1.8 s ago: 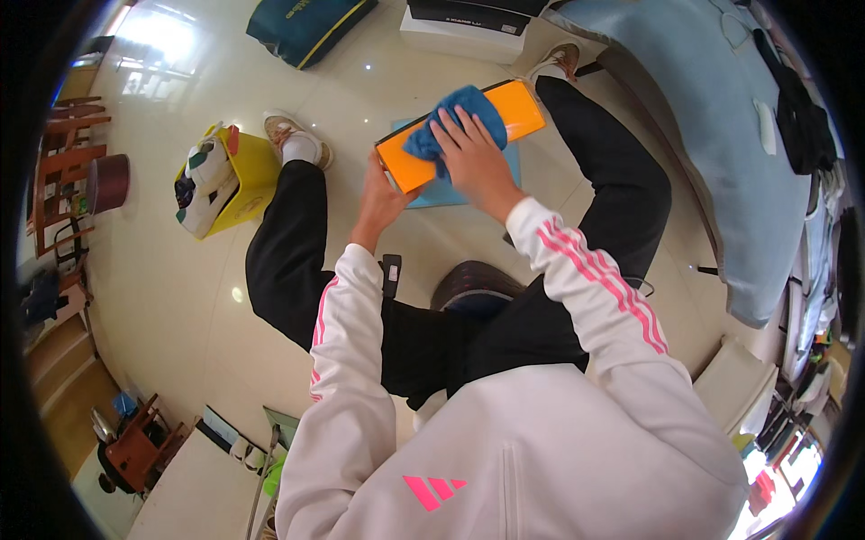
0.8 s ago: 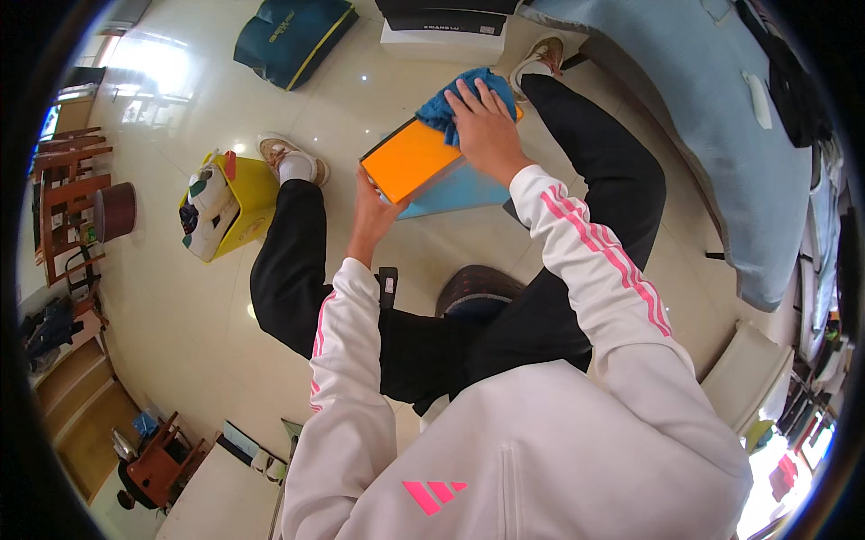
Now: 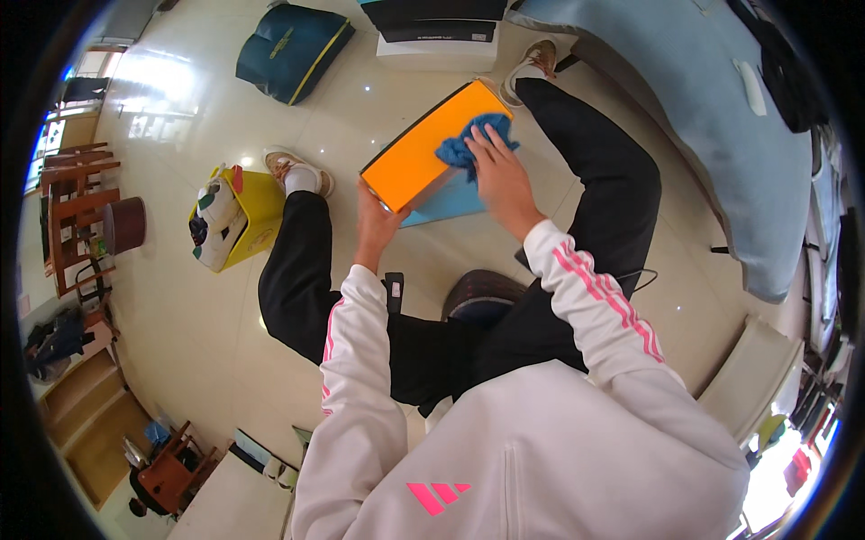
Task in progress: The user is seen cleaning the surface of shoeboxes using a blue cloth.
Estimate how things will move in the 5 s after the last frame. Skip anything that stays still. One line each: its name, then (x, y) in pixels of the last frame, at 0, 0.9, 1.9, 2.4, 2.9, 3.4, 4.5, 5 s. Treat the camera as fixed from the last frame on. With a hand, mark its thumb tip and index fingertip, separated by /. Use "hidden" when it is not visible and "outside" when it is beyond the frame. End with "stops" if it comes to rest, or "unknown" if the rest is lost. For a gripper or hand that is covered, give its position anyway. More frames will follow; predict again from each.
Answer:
orange shoebox: (432, 143) (429, 169) (426, 167) (437, 167) (434, 167) (429, 170) (416, 168) (416, 166)
blue cloth: (474, 142) (509, 139) (454, 131) (392, 175) (400, 172) (459, 135) (470, 151) (466, 154)
left hand: (413, 204)/(375, 170) (466, 179)/(441, 118) (414, 215)/(359, 165) (415, 221)/(368, 171) (412, 221)/(364, 171) (413, 217)/(354, 169) stops
right hand: (477, 162)/(469, 140) (523, 150)/(521, 128) (442, 159)/(427, 131) (386, 216)/(361, 194) (393, 211)/(369, 189) (460, 159)/(441, 134) (463, 184)/(446, 160) (449, 194)/(431, 169)

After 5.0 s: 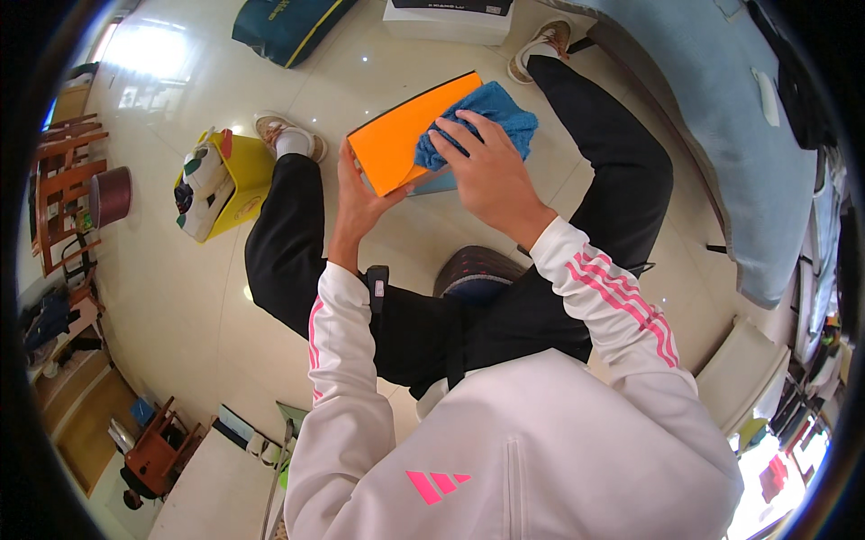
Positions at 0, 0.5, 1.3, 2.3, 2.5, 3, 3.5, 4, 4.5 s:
blue cloth: (480, 123) (494, 121) (482, 132) (478, 130) (474, 121) (467, 137) (454, 89) (445, 104) (423, 117)
right hand: (458, 164)/(440, 136) (496, 161)/(466, 138) (504, 155)/(479, 125) (472, 170)/(449, 146) (458, 161)/(433, 137) (452, 179)/(430, 157) (461, 108)/(437, 83) (424, 123)/(401, 101) (406, 144)/(375, 124)

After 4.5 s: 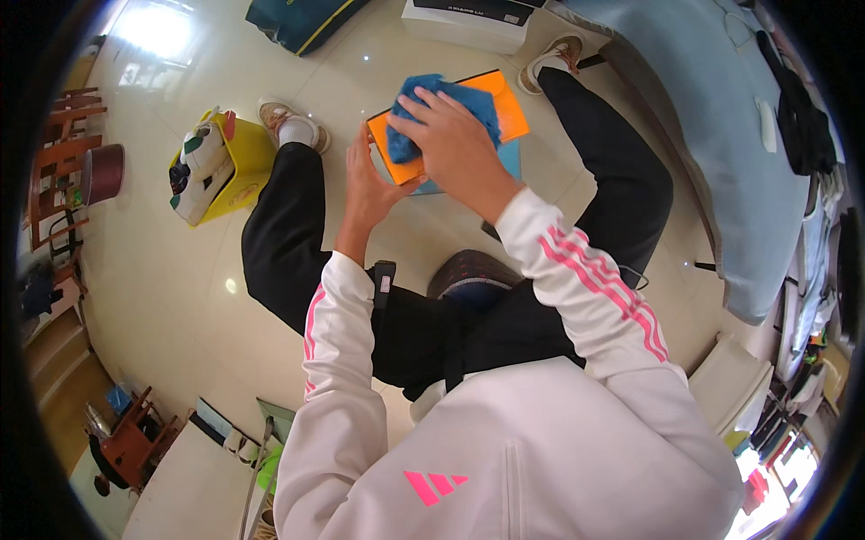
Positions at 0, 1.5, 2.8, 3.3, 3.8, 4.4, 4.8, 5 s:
orange shoebox: (449, 127) (464, 124) (434, 145) (417, 141) (431, 153) (432, 146) stops
blue cloth: (443, 115) (465, 140) (487, 118) (471, 99) (491, 141) (486, 133) (463, 110) (463, 115)
left hand: (422, 179)/(367, 121) (429, 171)/(392, 119) (398, 188)/(361, 139) (394, 182)/(338, 133) (392, 199)/(349, 145) (403, 194)/(350, 151) stops
right hand: (424, 140)/(395, 117) (464, 175)/(433, 158) (488, 137)/(473, 111) (477, 115)/(464, 94) (495, 164)/(478, 138) (484, 156)/(465, 136) (448, 112)/(433, 92) (449, 132)/(437, 109)

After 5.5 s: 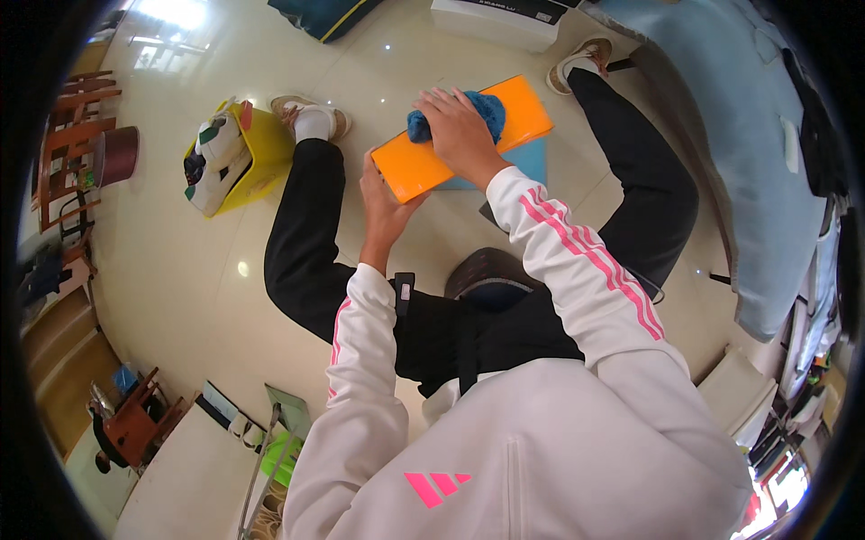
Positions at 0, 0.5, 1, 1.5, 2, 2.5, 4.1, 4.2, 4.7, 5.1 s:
orange shoebox: (461, 139) (465, 136) (464, 143) (466, 140) (454, 148) (460, 140) (504, 126) (509, 127) (479, 136) (480, 140)
blue cloth: (459, 116) (448, 129) (440, 158) (430, 160) (511, 116) (487, 144) (555, 191) (555, 197) (552, 174) (555, 180)
left hand: (427, 193)/(378, 147) (428, 192)/(379, 147) (425, 198)/(374, 150) (420, 194)/(378, 149) (429, 192)/(381, 145) (428, 191)/(383, 143) (425, 174)/(415, 175) (424, 165)/(412, 162) (470, 205)/(460, 195) (467, 176)/(449, 169)
right hand: (432, 124)/(417, 103) (426, 151)/(407, 128) (421, 192)/(400, 168) (414, 204)/(390, 189) (471, 144)/(457, 115) (477, 175)/(463, 161) (560, 164)/(563, 158) (554, 170)/(553, 171) (555, 152)/(553, 136) (560, 158)/(551, 148)

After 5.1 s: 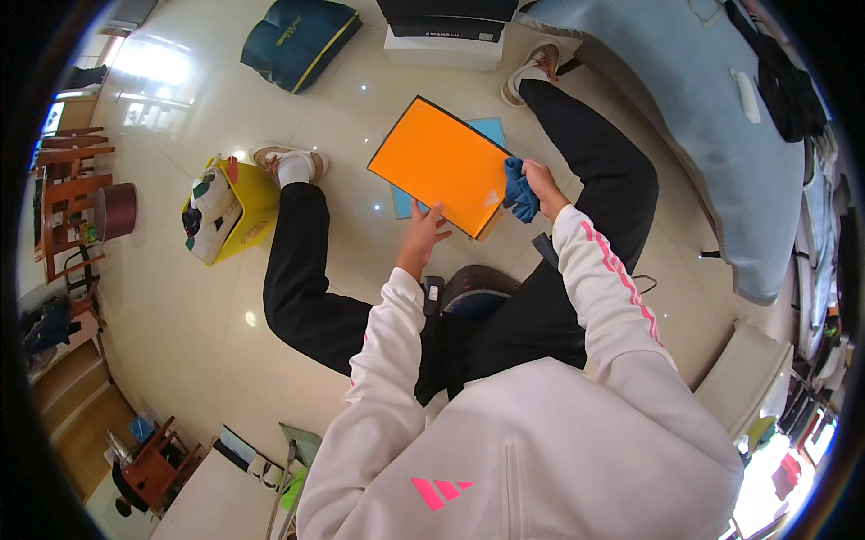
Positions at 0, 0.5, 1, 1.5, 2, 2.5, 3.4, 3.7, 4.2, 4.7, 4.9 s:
orange shoebox: (442, 166) (426, 161) (417, 145) (462, 149) (440, 167) stops
blue cloth: (519, 190) (512, 179) (509, 215) (535, 155) (527, 201) (557, 151) outside outside outside outside (562, 6)
left hand: (433, 202)/(419, 198) (413, 198)/(402, 191) (383, 177)/(372, 160) (417, 215)/(406, 209) (399, 211)/(378, 192) (346, 199)/(343, 186) outside outside outside outside outside
right hand: (520, 168)/(512, 161) (521, 161)/(501, 142) (505, 195)/(482, 192) (535, 134)/(538, 121) (517, 179)/(520, 183) (563, 120)/(547, 117) outside outside outside outside outside

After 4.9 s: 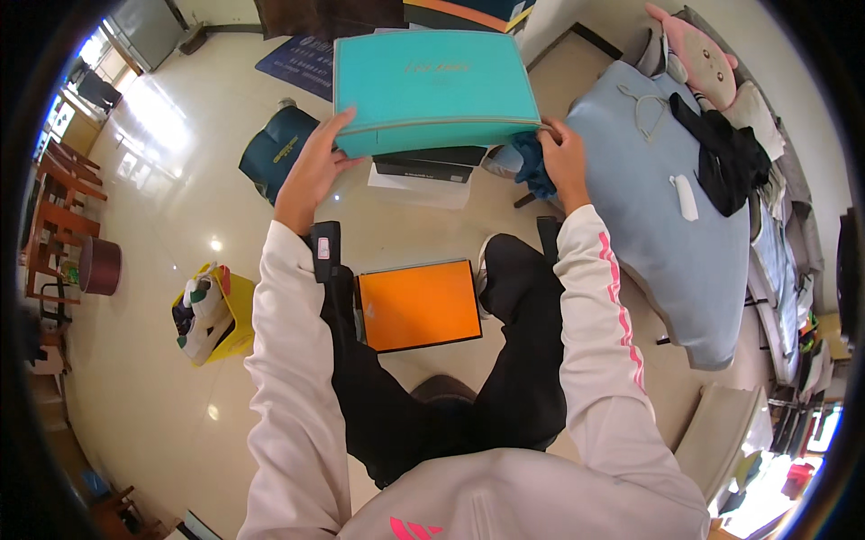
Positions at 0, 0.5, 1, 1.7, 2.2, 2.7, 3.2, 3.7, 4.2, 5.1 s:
blue cloth: (530, 162) (525, 203) (513, 292) (511, 284) (589, 199) (550, 298) (424, 279) (399, 270) (388, 263) (394, 277)
turquoise shoebox with gold lettering: (435, 89) (407, 144) (411, 278) (425, 296) stops
left hand: (348, 111)/(355, 114) (334, 179)/(320, 161) (360, 315)/(349, 292) (386, 322)/(372, 274) (413, 346)/(437, 318) (396, 324)/(413, 298) (337, 286)/(338, 263) (359, 283)/(358, 268) (376, 326)/(357, 334) (372, 332)/(351, 333)
right hand: (541, 132)/(536, 118) (514, 169)/(503, 154) (487, 280)/(488, 279) (485, 275)/(494, 271) (578, 178)/(578, 173) (535, 273)/(531, 266) (413, 281)/(423, 257) (383, 300)/(372, 271) (372, 292)/(355, 268) (376, 314)/(357, 286)

